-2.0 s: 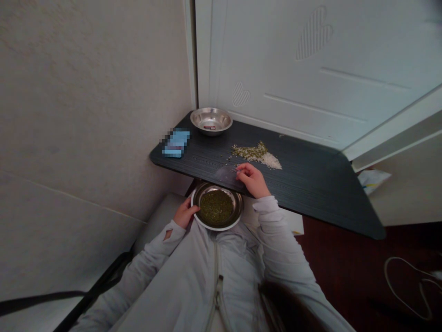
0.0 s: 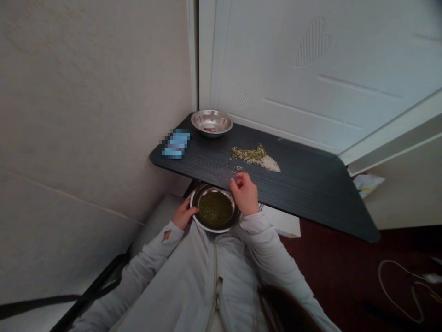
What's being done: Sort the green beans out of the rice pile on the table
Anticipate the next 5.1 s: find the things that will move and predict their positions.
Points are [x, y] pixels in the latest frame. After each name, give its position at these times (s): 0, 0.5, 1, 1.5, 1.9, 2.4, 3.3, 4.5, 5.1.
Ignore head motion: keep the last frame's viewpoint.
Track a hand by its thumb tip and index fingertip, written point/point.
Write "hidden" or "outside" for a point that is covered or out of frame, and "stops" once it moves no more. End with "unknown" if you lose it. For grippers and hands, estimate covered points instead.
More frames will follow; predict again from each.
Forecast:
clear plastic protractor: [224, 184] [245, 184] [263, 181] [274, 173] [244, 173] [241, 175] [245, 177] [242, 177] [238, 176]
right hand: [233, 181]/[234, 178] [253, 187]/[256, 185] [272, 183]/[275, 182] [283, 174]/[284, 174] [253, 173]/[254, 171] [252, 176]/[252, 174] [256, 176]/[256, 175] [253, 176]/[253, 175] [249, 177]/[248, 175]

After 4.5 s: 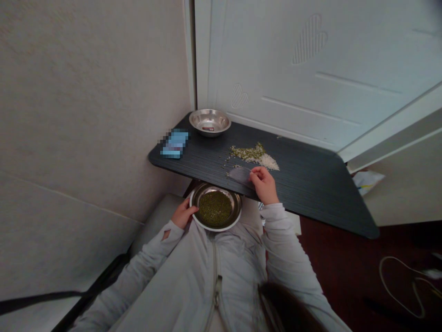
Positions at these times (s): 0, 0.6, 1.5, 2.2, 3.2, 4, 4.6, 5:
clear plastic protractor: [240, 175] [237, 175] [233, 183] [221, 175] [242, 170] [239, 171] stops
right hand: [252, 175]/[251, 173] [247, 175]/[246, 173] [242, 181]/[241, 178] [232, 174]/[230, 171] [253, 169]/[252, 167] [250, 170]/[249, 168] [251, 171]/[249, 169] [247, 172]/[246, 169]

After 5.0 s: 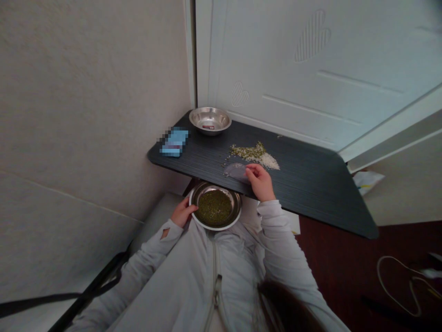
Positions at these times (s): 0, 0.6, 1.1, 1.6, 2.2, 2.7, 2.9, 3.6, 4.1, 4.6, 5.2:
clear plastic protractor: [236, 172] [235, 172] [238, 173] [240, 170] [234, 173] [237, 168] [235, 165] [229, 169] [228, 168] [213, 168] [228, 172]
right hand: [248, 171]/[246, 168] [247, 171]/[246, 168] [249, 171]/[248, 170] [251, 170]/[249, 168] [244, 173]/[244, 171] [248, 167]/[247, 166] [244, 164]/[243, 163] [240, 168]/[238, 166] [239, 167]/[237, 165] [224, 169]/[220, 166] [241, 176]/[237, 172]

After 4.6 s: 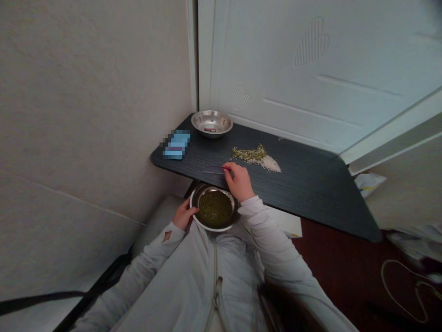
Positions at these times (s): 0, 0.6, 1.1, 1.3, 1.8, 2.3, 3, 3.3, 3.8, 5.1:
clear plastic protractor: [215, 171] [230, 174] [232, 179] [230, 181] [229, 182] [223, 175] [222, 183] [238, 153] [224, 154] [242, 170]
right hand: [226, 171]/[222, 168] [242, 179]/[238, 175] [243, 180]/[242, 176] [242, 182]/[239, 177] [240, 182]/[238, 178] [235, 176]/[232, 172] [234, 181]/[230, 177] [249, 154]/[248, 151] [234, 152]/[233, 151] [254, 172]/[253, 169]

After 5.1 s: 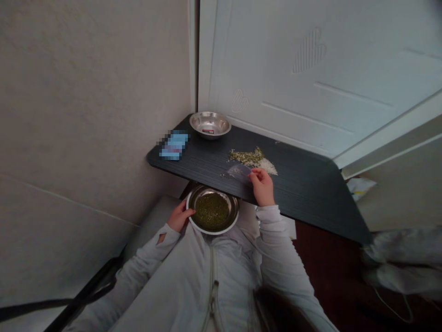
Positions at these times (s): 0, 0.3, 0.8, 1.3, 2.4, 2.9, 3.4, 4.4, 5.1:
clear plastic protractor: [240, 172] [239, 174] [237, 175] [237, 175] [235, 175] [236, 175] [234, 176] [226, 184] [228, 179]
right hand: [252, 175]/[251, 172] [251, 175]/[249, 173] [250, 176]/[248, 174] [249, 176]/[247, 174] [247, 175]/[246, 172] [248, 175]/[246, 173] [246, 176]/[244, 173] [237, 183]/[235, 180] [241, 179]/[240, 176]

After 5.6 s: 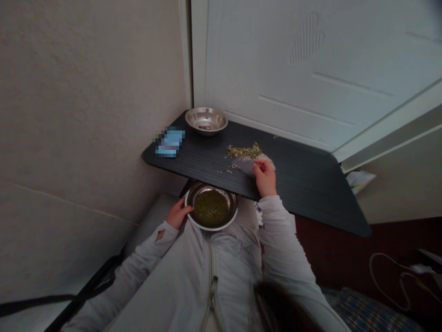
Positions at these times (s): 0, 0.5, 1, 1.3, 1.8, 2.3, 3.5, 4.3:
clear plastic protractor: [244, 166] [239, 167] [243, 168] [247, 173] [245, 176] [238, 175] [235, 175] [238, 174]
right hand: [255, 166]/[255, 163] [249, 167]/[249, 165] [255, 168]/[255, 166] [259, 174]/[259, 172] [256, 175]/[255, 174] [248, 176]/[249, 174] stops

